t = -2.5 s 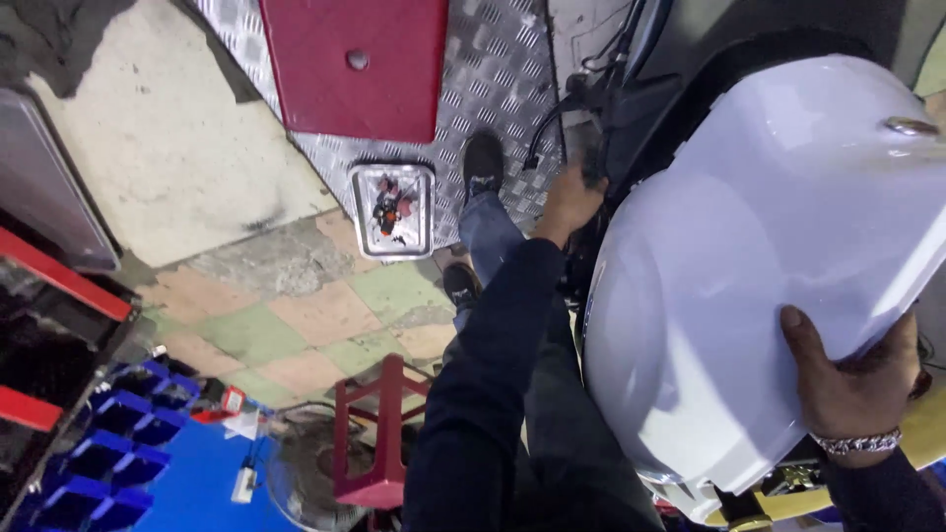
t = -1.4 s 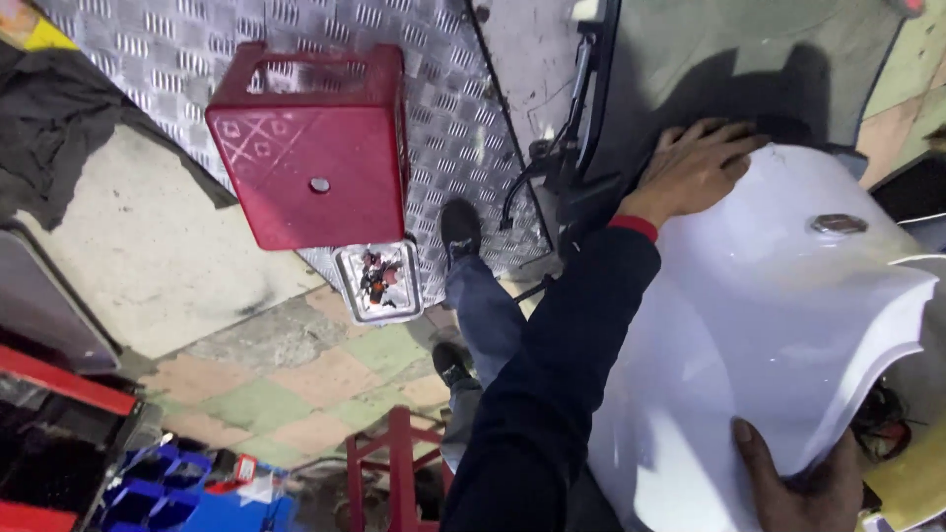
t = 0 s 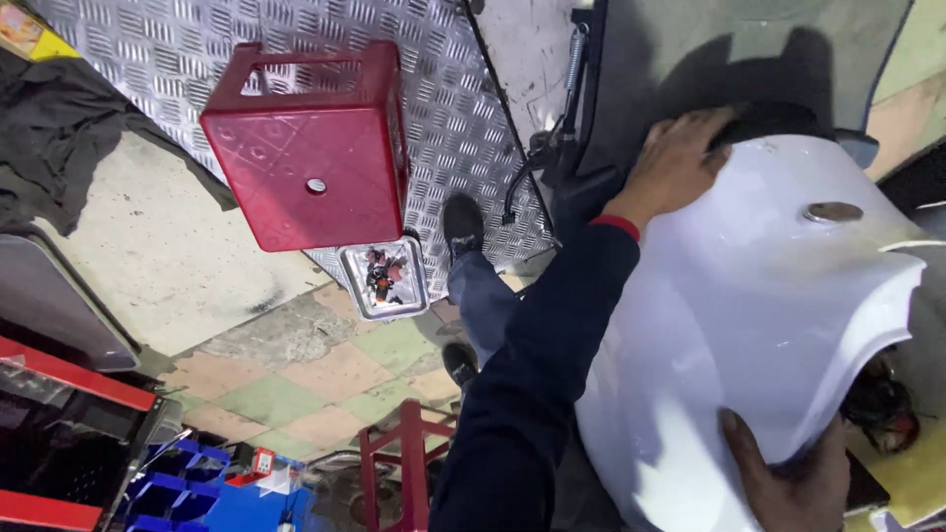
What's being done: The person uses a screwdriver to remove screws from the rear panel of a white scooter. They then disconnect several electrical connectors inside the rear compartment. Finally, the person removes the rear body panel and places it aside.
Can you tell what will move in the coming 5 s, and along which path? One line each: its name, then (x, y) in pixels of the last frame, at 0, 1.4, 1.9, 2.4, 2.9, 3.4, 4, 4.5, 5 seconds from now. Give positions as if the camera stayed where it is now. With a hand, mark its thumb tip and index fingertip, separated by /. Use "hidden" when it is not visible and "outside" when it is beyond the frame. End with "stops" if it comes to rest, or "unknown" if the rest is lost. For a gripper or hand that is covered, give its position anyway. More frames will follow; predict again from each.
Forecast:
white scooter rear body panel: (739, 325) (698, 450) (679, 475) (662, 466) (651, 460) (664, 422) (614, 377) (654, 342) (654, 342)
left hand: (730, 156)/(742, 122) (588, 265)/(575, 256) (577, 254)/(564, 244) (550, 279)/(548, 266) (473, 469)/(477, 464) outside outside/(557, 516) outside (396, 522)/(400, 507)
right hand: (730, 425)/(804, 391) (734, 426)/(803, 404) (727, 446)/(796, 431) unknown

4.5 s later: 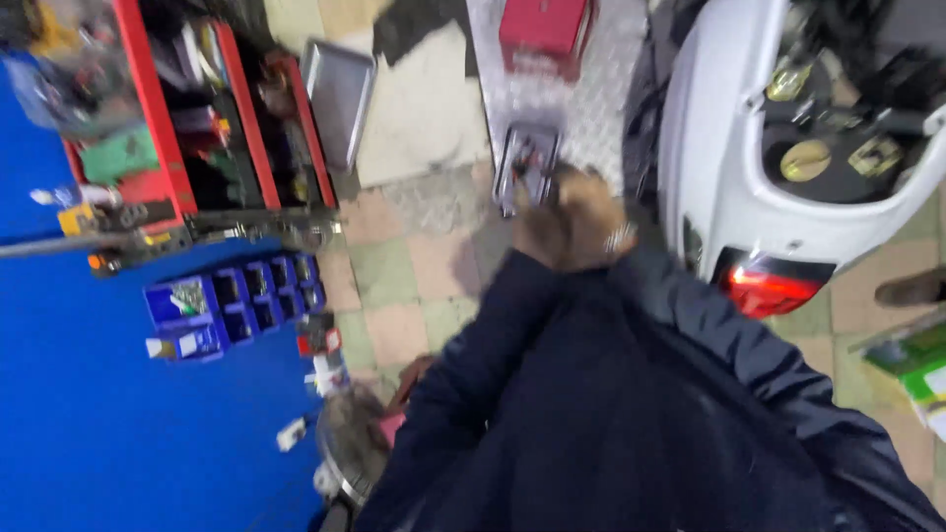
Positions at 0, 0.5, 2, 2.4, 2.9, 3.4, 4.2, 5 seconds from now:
metal tray of small parts: (528, 166) (528, 166) (534, 58) outside outside outside outside outside
orange and black screwdriver: (518, 158) (518, 158) (565, 96) (672, 2) outside outside outside outside
left hand: (519, 193)/(544, 175) (482, 183)/(486, 188) (502, 51)/(501, 51) outside outside outside outside outside
right hand: (582, 243)/(564, 237) (552, 199)/(557, 198) (547, 99)/(560, 92) (651, 0)/outside outside outside outside outside

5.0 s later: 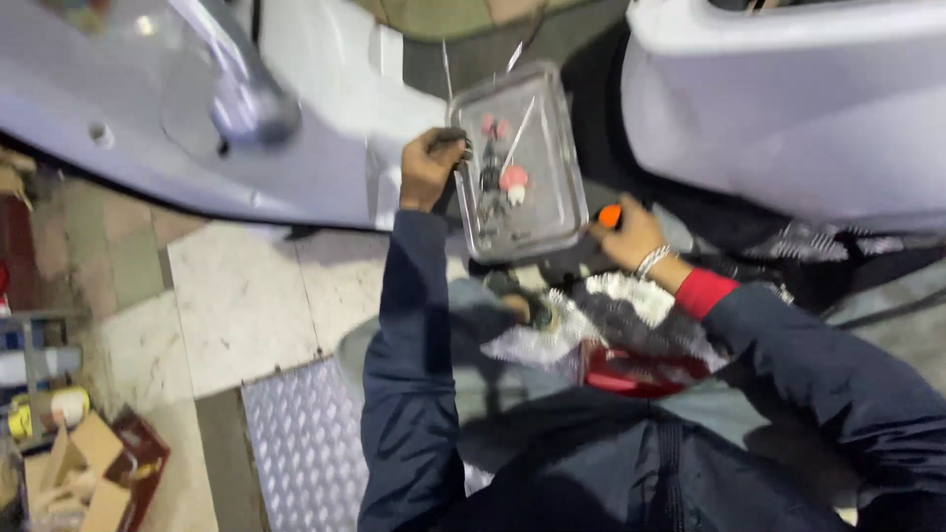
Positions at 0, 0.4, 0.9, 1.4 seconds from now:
orange and black screwdriver: (608, 222) (627, 235) (622, 240) (607, 245)
left hand: (470, 146)/(463, 140) (483, 194)/(466, 192) (476, 214)/(472, 211) (499, 214)/(493, 206)
right hand: (590, 232)/(608, 215) (600, 229)/(620, 220) (605, 229)/(623, 220) (591, 237)/(612, 234)

